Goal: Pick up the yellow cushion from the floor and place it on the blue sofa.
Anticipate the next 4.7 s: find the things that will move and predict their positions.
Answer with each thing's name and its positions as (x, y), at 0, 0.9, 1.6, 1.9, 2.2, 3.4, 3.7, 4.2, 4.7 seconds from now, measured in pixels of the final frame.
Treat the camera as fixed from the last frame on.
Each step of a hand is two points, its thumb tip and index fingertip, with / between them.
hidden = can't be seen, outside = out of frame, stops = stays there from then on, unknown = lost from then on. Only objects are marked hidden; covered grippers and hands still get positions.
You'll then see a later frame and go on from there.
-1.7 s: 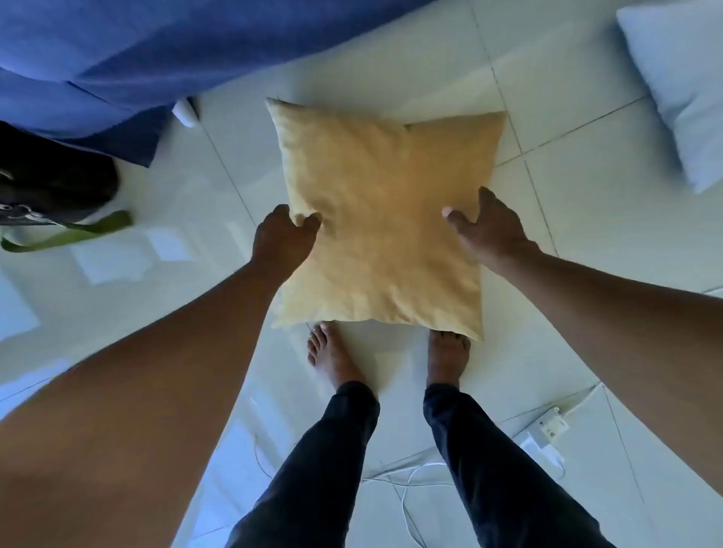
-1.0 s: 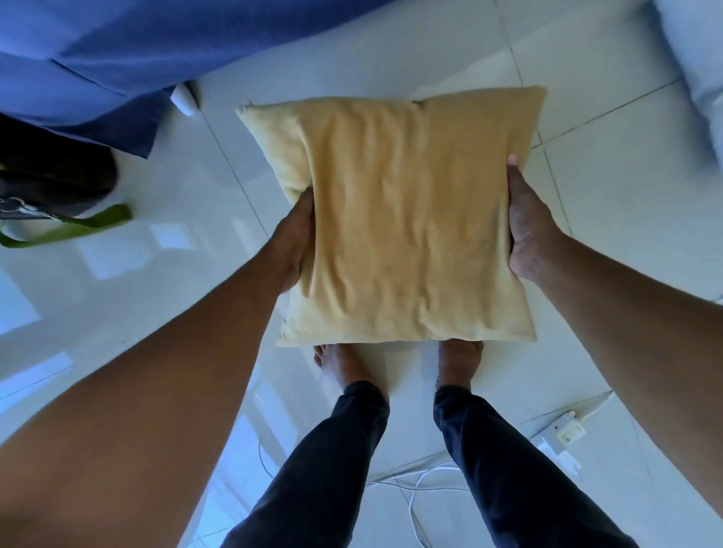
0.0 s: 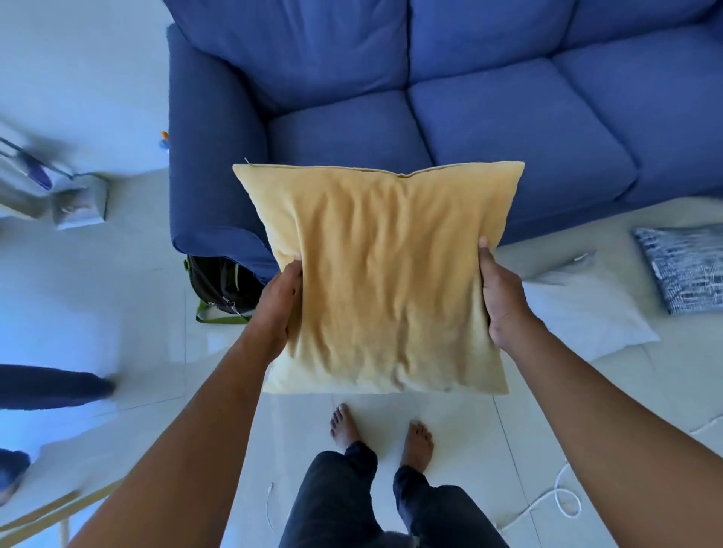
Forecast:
yellow cushion: (390, 279) (301, 96) (312, 11) (315, 8) outside (312, 33) (310, 26) stops
left hand: (298, 258)/(317, 265) (218, 134)/(225, 130) (241, 44)/(249, 46) (254, 38)/(253, 31) (253, 22)/(250, 8) (268, 38)/(258, 35) outside/(240, 0) outside/(236, 4) (233, 6)/(232, 13)
right hand: (476, 226)/(454, 256) (381, 8)/(385, 64) outside outside outside (354, 20)/(363, 24) outside outside outside/(372, 4)

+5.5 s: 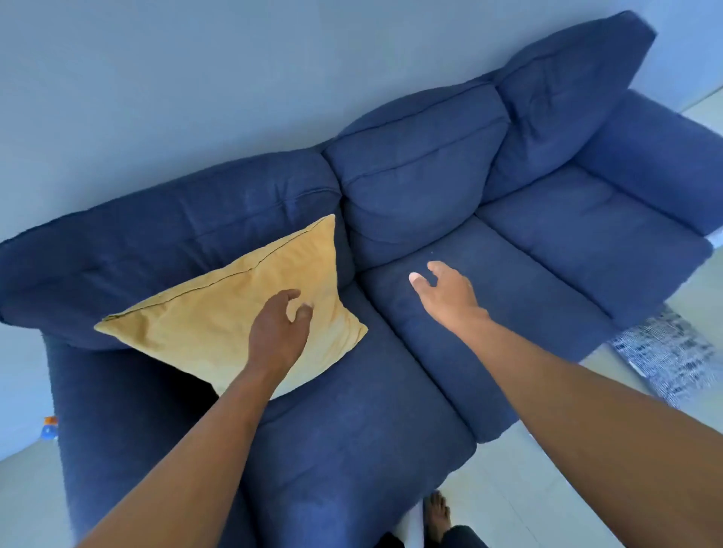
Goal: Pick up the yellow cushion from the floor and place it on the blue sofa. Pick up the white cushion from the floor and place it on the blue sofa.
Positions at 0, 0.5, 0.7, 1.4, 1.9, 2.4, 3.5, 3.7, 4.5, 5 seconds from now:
white cushion: (577, 436) (577, 436) (577, 436) (577, 436) (577, 436) (578, 447) (672, 414) (678, 396) (520, 290) (452, 254)
left hand: (304, 300)/(297, 292) (574, 387)/(542, 348) (665, 449)/(626, 399) outside/(712, 425) (696, 405)/(665, 390) (608, 394)/(588, 391) outside/(718, 351) outside (546, 250)/(522, 265) (476, 212)/(457, 217)
right hand: (416, 272)/(429, 267) (660, 419)/(681, 414) outside outside outside (677, 440)/(685, 461) outside outside (641, 209)/(628, 220) (540, 181)/(539, 179)

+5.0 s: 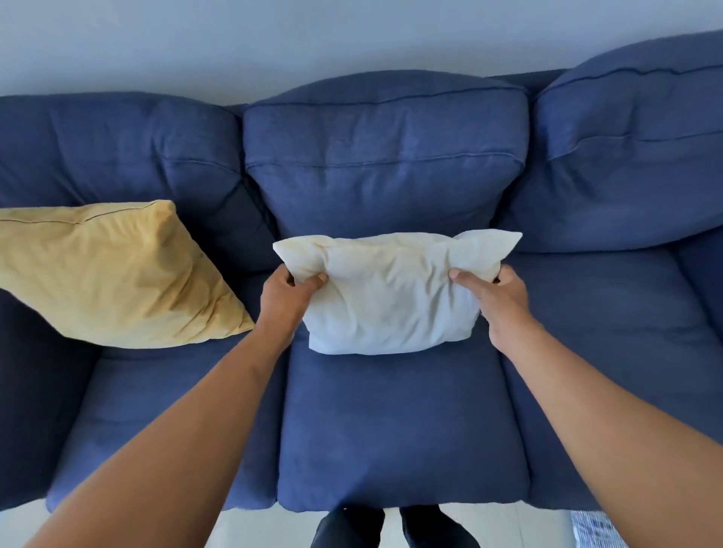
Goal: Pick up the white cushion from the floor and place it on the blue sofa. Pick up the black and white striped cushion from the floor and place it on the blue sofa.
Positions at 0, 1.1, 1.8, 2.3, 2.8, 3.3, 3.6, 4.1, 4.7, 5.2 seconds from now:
white cushion: (392, 292) (385, 260) stops
black and white striped cushion: (596, 531) (596, 531) (596, 531) (596, 531) (596, 531) (596, 531) (631, 542) outside outside outside
left hand: (329, 274)/(317, 267) (325, 250)/(320, 253) (590, 419)/(560, 375) outside outside outside/(712, 527) (686, 529)/(664, 497) outside outside outside
right hand: (451, 272)/(471, 265) (449, 240)/(466, 240) outside outside outside outside outside outside outside outside

